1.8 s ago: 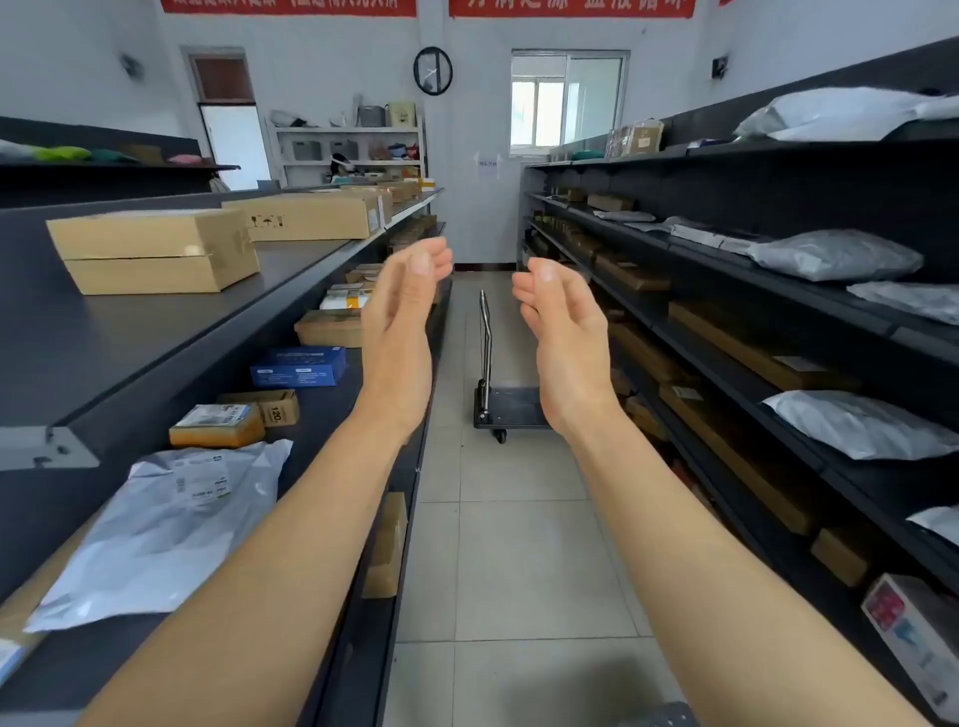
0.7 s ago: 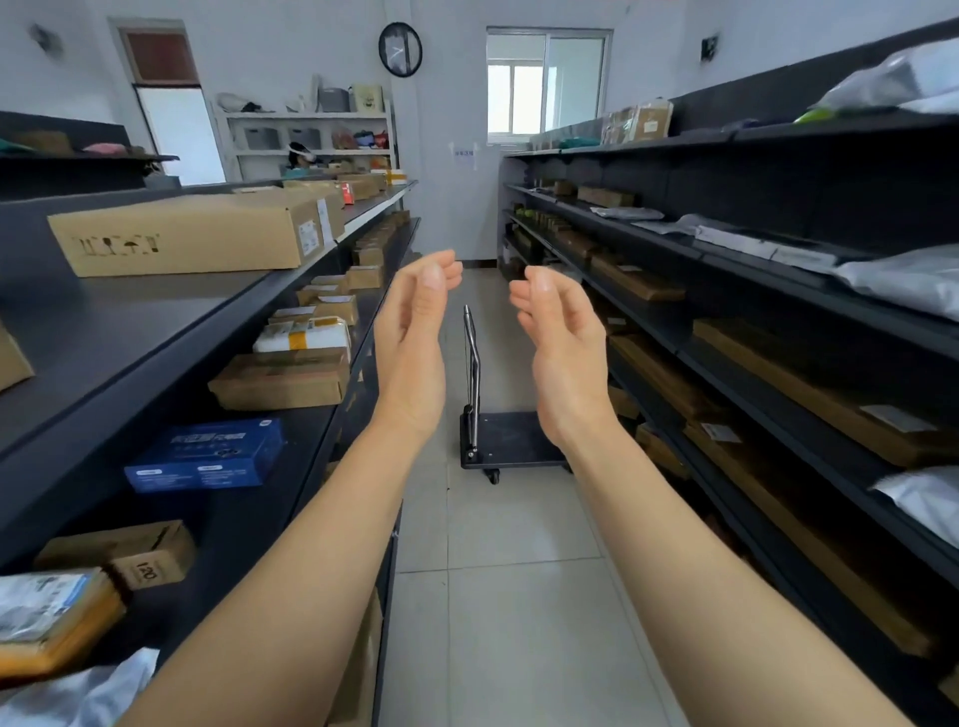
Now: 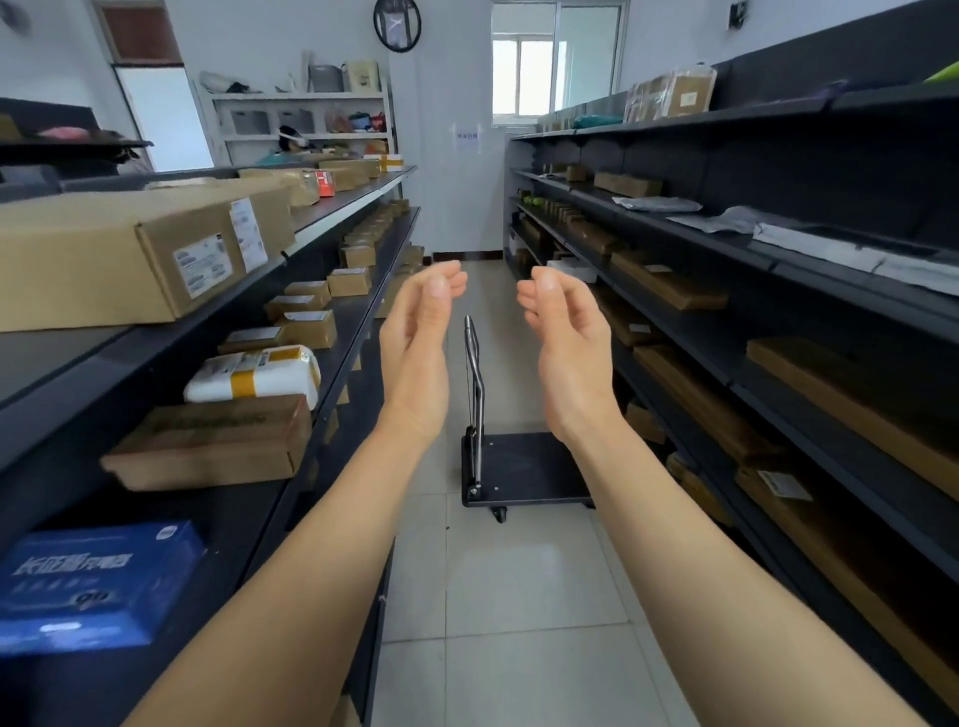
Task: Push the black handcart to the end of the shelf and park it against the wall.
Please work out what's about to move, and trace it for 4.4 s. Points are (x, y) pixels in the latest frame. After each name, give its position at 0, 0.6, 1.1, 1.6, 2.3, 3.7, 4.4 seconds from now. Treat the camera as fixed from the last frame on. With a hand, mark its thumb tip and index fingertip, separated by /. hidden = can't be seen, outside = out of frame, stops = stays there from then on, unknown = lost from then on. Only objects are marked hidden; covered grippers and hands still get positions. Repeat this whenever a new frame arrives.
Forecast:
left hand: (448, 275)/(466, 263) (447, 233)/(461, 232) (445, 236)/(455, 237) (461, 235)/(467, 235) (463, 281)/(467, 281) (460, 335)/(465, 333) (452, 356)/(454, 354)
right hand: (538, 278)/(528, 274) (498, 241)/(492, 241) (482, 244)/(480, 244) (487, 238)/(485, 241) (471, 285)/(470, 286) (462, 344)/(465, 344) (461, 369)/(458, 368)

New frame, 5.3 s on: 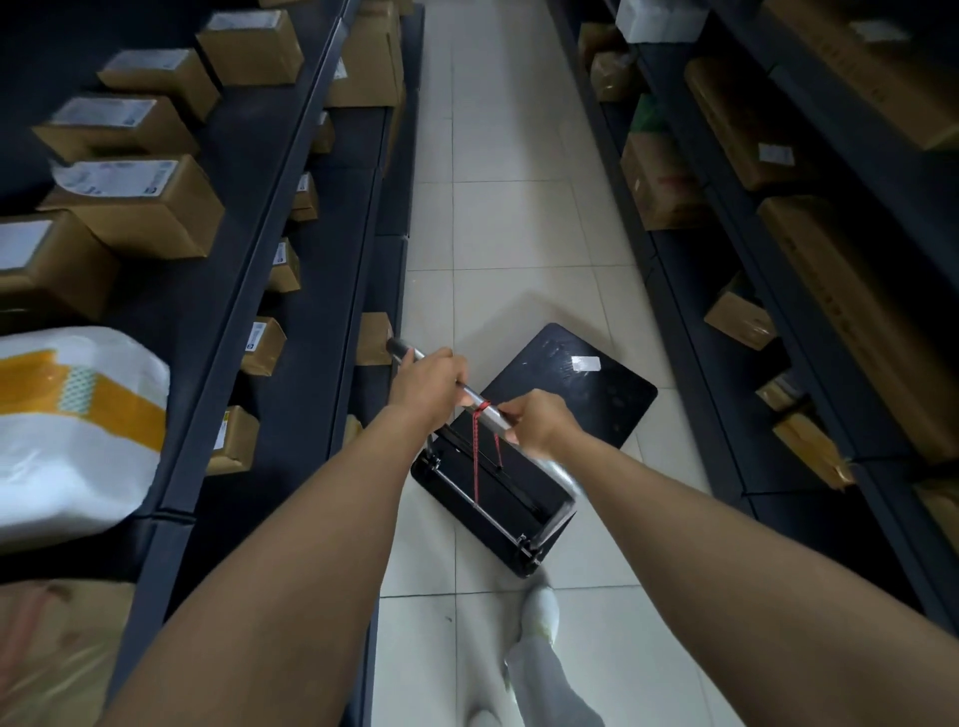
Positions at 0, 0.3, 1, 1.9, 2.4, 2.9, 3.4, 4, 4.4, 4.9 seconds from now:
left hand: (458, 388)/(465, 383) (462, 407)/(460, 405) (477, 338)/(481, 336) (526, 230)/(526, 234) (553, 197)/(545, 205) (570, 158)/(554, 170) (585, 116)/(569, 133) (560, 76)/(543, 91) (563, 50)/(547, 65) (558, 24)/(545, 38)
right hand: (513, 431)/(495, 421) (529, 452)/(506, 449) (554, 374)/(537, 369) (591, 255)/(573, 256) (616, 215)/(597, 217) (631, 164)/(609, 168) (635, 122)/(618, 127) (585, 82)/(588, 87) (591, 64)/(588, 65) (582, 33)/(579, 34)

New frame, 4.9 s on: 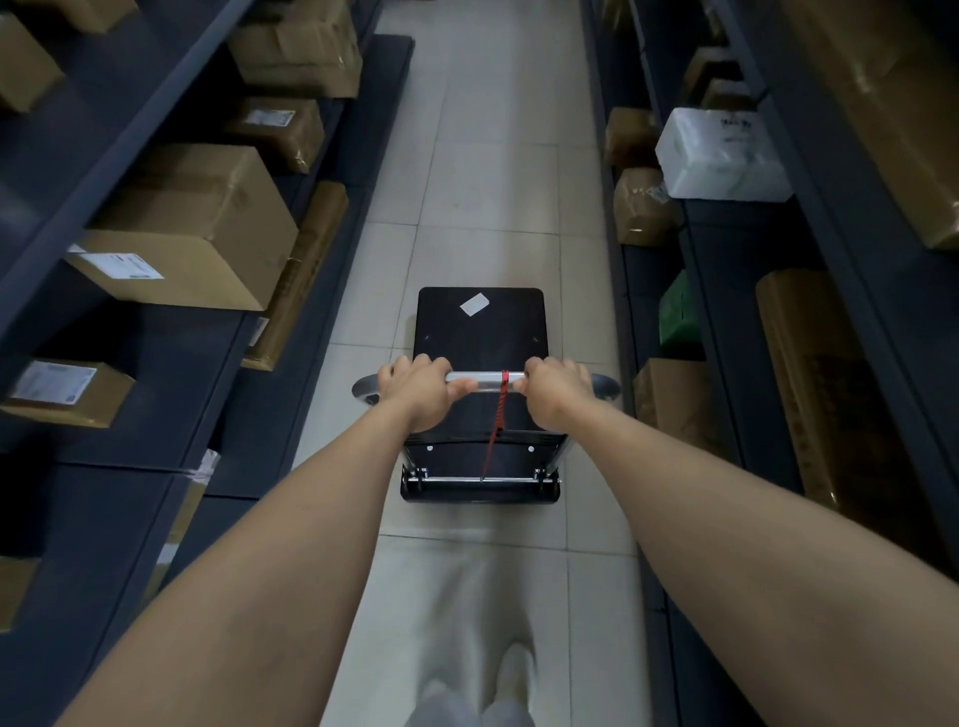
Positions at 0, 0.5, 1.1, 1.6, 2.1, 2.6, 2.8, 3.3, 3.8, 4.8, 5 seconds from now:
left hand: (471, 372)/(446, 384) (460, 274)/(439, 287) (459, 200)/(440, 215) (482, 140)/(463, 155) (480, 94)/(463, 111) (470, 50)/(455, 67) (470, 40)/(454, 56) (487, 12)/(472, 30) outside/(484, 11) outside outside
right hand: (530, 383)/(528, 371) (517, 289)/(513, 279) (511, 215)/(505, 207) (528, 151)/(522, 146) (524, 107)/(517, 101) (509, 62)/(505, 60) (504, 49)/(503, 49) (522, 22)/(518, 20) (529, 1)/(526, 2) outside outside

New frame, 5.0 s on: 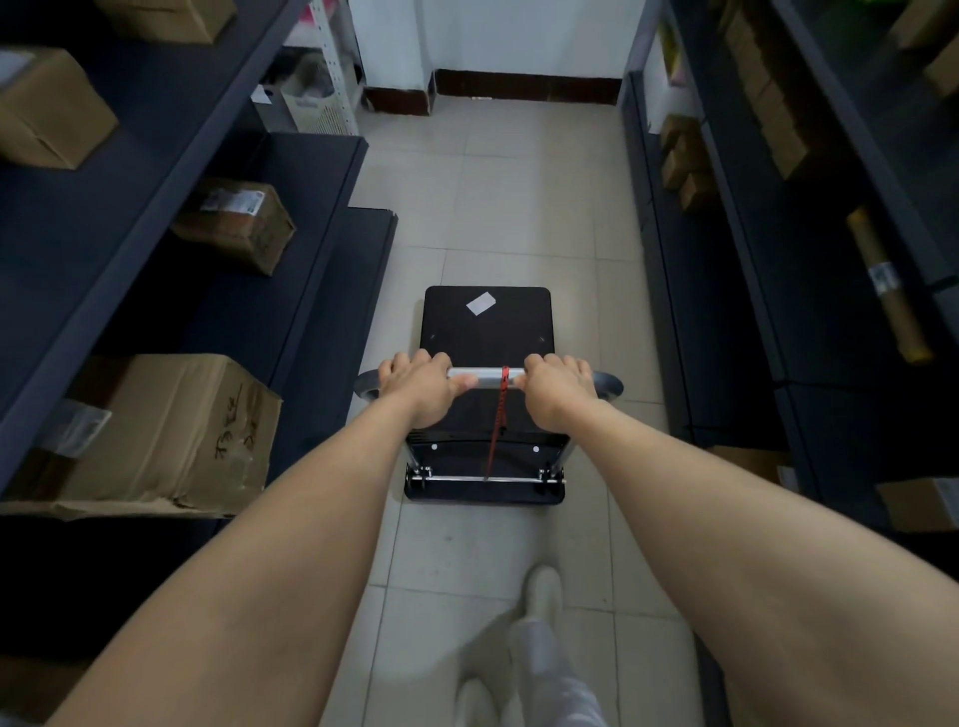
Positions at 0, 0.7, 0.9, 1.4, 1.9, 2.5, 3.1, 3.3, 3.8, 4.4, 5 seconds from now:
left hand: (469, 370)/(444, 377) (499, 246)/(476, 262) (497, 220)/(475, 237) (462, 154)/(446, 170) (465, 106)/(450, 123) (491, 56)/(476, 74) (474, 15)/(462, 32) (467, 2)/(455, 19) outside outside outside
right hand: (534, 381)/(530, 366) (551, 254)/(548, 245) (546, 227)/(545, 221) (510, 168)/(507, 161) (510, 119)/(507, 114) (528, 66)/(526, 62) (509, 27)/(507, 23) (503, 14)/(500, 12) outside outside outside

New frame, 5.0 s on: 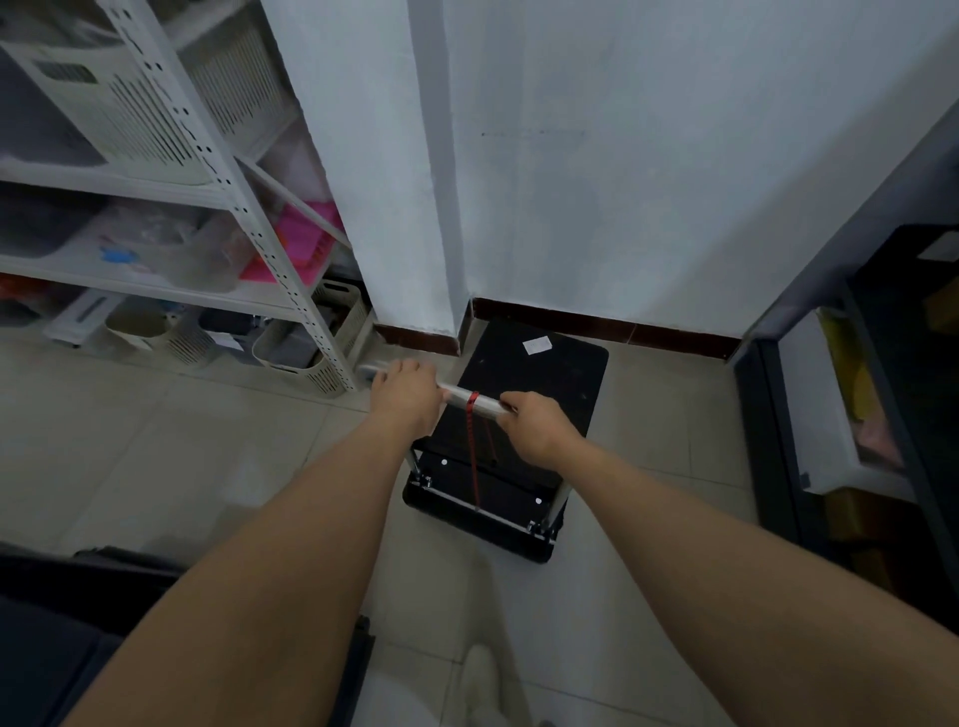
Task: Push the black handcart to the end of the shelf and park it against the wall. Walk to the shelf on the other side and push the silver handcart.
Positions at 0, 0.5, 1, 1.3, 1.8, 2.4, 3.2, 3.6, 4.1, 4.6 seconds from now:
left hand: (448, 384)/(429, 375) (420, 372)/(416, 361) (339, 212)/(337, 207) (194, 51)/(234, 60) unknown
right hand: (500, 412)/(493, 410) (457, 372)/(464, 385) (386, 222)/(394, 226) (310, 69)/(309, 99) outside unknown

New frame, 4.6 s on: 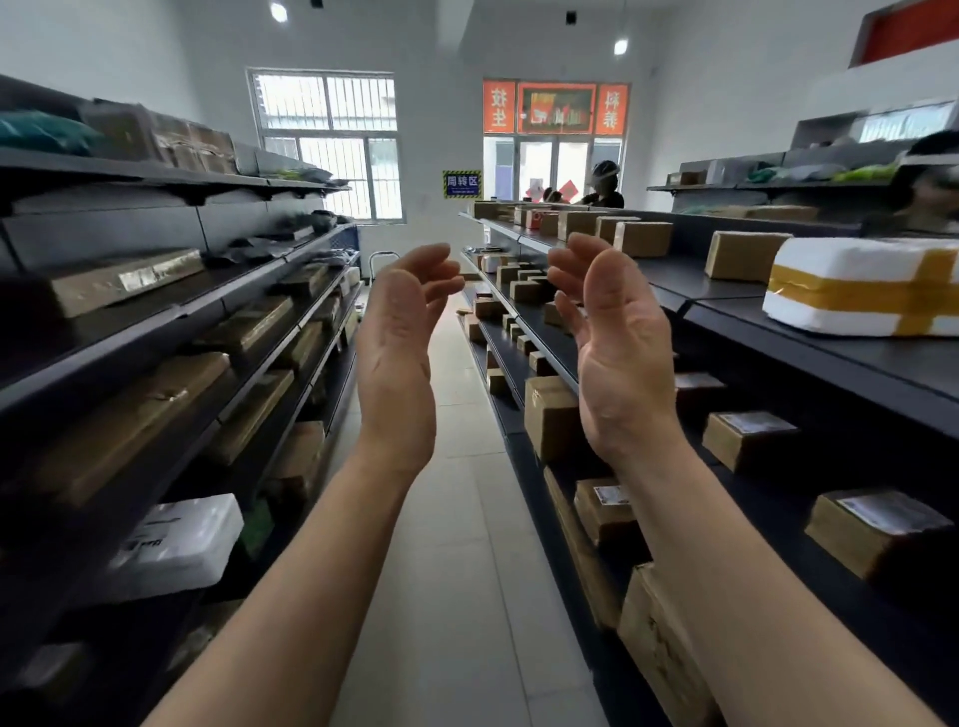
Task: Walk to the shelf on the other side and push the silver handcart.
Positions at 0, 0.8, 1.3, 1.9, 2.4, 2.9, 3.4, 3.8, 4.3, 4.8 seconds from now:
left hand: (423, 267)/(455, 251) (425, 241)/(440, 238) (397, 220)/(412, 220) (430, 214)/(435, 215) (436, 217)/(438, 219) (410, 212)/(415, 213) (412, 211)/(416, 213) (419, 210)/(423, 211) (416, 210)/(418, 212) (400, 206)/(402, 207)
right hand: (605, 263)/(558, 246) (522, 239)/(507, 233) (474, 225)/(466, 221) (482, 216)/(473, 214) (476, 218)/(469, 220) (443, 211)/(439, 213) (440, 213)/(437, 214) (448, 209)/(444, 210) (440, 211)/(437, 212) (421, 206)/(419, 208)

